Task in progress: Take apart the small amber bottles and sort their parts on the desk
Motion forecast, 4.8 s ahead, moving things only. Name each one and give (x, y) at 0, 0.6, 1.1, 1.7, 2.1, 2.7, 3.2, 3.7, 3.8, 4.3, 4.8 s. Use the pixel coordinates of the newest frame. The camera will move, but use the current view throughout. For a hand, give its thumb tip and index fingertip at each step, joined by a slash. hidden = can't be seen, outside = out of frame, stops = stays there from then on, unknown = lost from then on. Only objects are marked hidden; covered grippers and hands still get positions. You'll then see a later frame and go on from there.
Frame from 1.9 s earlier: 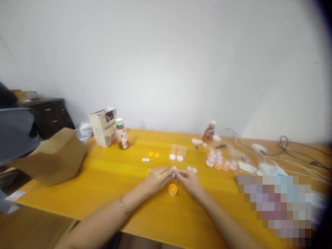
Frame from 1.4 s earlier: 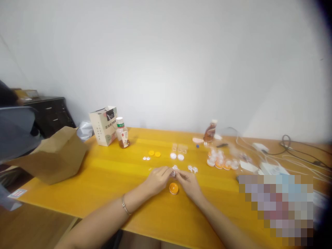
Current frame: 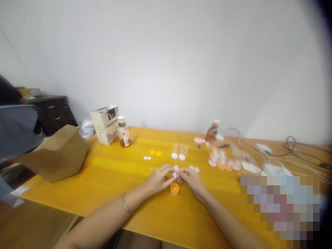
left hand: (174, 178)/(176, 174) (175, 176)/(175, 172) (175, 178)/(175, 173) (172, 174)/(174, 170) (172, 173)/(178, 170) (173, 174)/(172, 175) (170, 174)/(172, 179) (171, 175)/(174, 179) (171, 175)/(173, 180) (173, 174)/(171, 181) (170, 172)/(171, 178)
right hand: (177, 171)/(176, 174) (177, 170)/(177, 173) (181, 170)/(180, 171) (179, 171)/(178, 171) (178, 172)/(176, 170) (177, 176)/(175, 173) (176, 176)/(174, 178) (176, 173)/(175, 175) (176, 173)/(175, 175) (177, 171)/(176, 173) (184, 166)/(185, 169)

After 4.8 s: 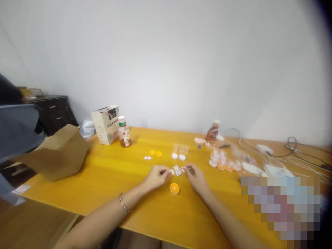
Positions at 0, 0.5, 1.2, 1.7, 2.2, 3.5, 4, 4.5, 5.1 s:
left hand: (170, 172)/(171, 178) (170, 172)/(171, 176) (171, 172)/(172, 176) (173, 173)/(175, 176) (175, 180)/(176, 181) (171, 173)/(176, 169) (177, 196)/(179, 185) (176, 198)/(175, 187) (175, 195)/(175, 186)
right hand: (184, 166)/(185, 169) (178, 171)/(180, 173) (177, 171)/(180, 174) (177, 175)/(174, 171) (208, 165)/(204, 164) (200, 169)/(201, 169) (204, 163)/(206, 164) (195, 164)/(197, 164) (177, 191)/(178, 187)

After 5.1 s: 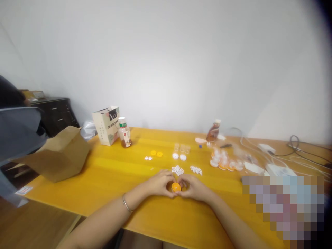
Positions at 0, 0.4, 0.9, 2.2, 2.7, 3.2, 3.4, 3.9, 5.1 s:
orange disc: (176, 187) (192, 163) (190, 158) stops
left hand: (177, 196)/(176, 187) (176, 196)/(177, 186) (175, 196)/(178, 187) (176, 190)/(173, 188) (173, 192)/(170, 191) (155, 171)/(156, 172) (158, 174)/(158, 175) (163, 178)/(162, 178) (179, 192)/(177, 190)
right hand: (178, 192)/(179, 188) (191, 164)/(192, 163) (189, 159)/(192, 161) (175, 194)/(177, 188) (174, 193)/(177, 189) (175, 194)/(177, 188) (176, 195)/(176, 188) (176, 194)/(177, 188) (175, 196)/(178, 190)

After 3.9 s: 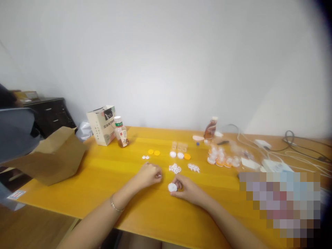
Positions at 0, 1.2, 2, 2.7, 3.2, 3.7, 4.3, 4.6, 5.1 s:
left hand: (160, 176)/(160, 177) (176, 191)/(174, 189) (161, 173)/(157, 175) (174, 189)/(174, 187) (172, 186)/(169, 186) (171, 186)/(169, 187) (173, 185)/(173, 185) (172, 182)/(171, 182) (156, 168)/(157, 169)

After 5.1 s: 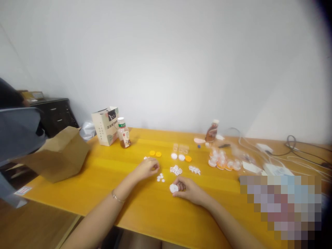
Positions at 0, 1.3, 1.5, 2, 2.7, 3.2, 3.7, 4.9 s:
round base with white disc: (174, 188) (175, 189) (175, 189) (175, 186) (150, 151) (147, 152) stops
round base with white disc: hidden hidden hidden hidden hidden (213, 164) (213, 164) (196, 184)
clear plastic cap: hidden hidden hidden hidden hidden hidden (213, 160) (198, 180)
left hand: (157, 169)/(158, 170) (172, 188)/(175, 188) (175, 188)/(177, 188) (175, 191)/(177, 188) (149, 153)/(149, 154) (146, 153)/(146, 154) (167, 173)/(168, 171) (153, 158)/(157, 157)
right hand: (174, 194)/(175, 188) (175, 194)/(175, 188) (175, 193)/(176, 189) (174, 190)/(175, 186) (180, 177)/(178, 172) (193, 166)/(192, 165) (210, 161)/(214, 154) (196, 182)/(197, 181)

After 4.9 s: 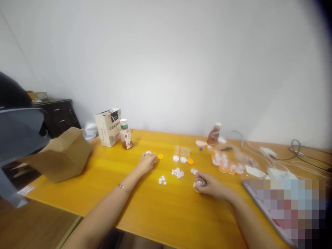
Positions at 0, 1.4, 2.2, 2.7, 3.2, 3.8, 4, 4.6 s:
round base with white disc: (198, 187) (178, 194) (178, 193) (177, 192) (176, 192) (177, 193) (177, 194) (180, 195)
clear plastic cap: (200, 183) (179, 189) (178, 188) (199, 158) (194, 153) stops
white gear assembly: hidden (178, 191) (178, 190) (178, 190) (177, 190) (178, 190) (178, 191) (184, 182)
left hand: (154, 160)/(158, 159) (180, 199)/(176, 190) (180, 199)/(177, 191) (181, 201)/(177, 188) (181, 200)/(177, 188) (181, 197)/(174, 191) (179, 198)/(174, 192) (183, 204)/(178, 192)
right hand: (198, 185)/(199, 184) (178, 193)/(176, 185) (181, 194)/(178, 191) (197, 158)/(197, 155) (192, 153)/(195, 148) (178, 191)/(177, 192) (178, 194)/(176, 192) (184, 185)/(182, 183)

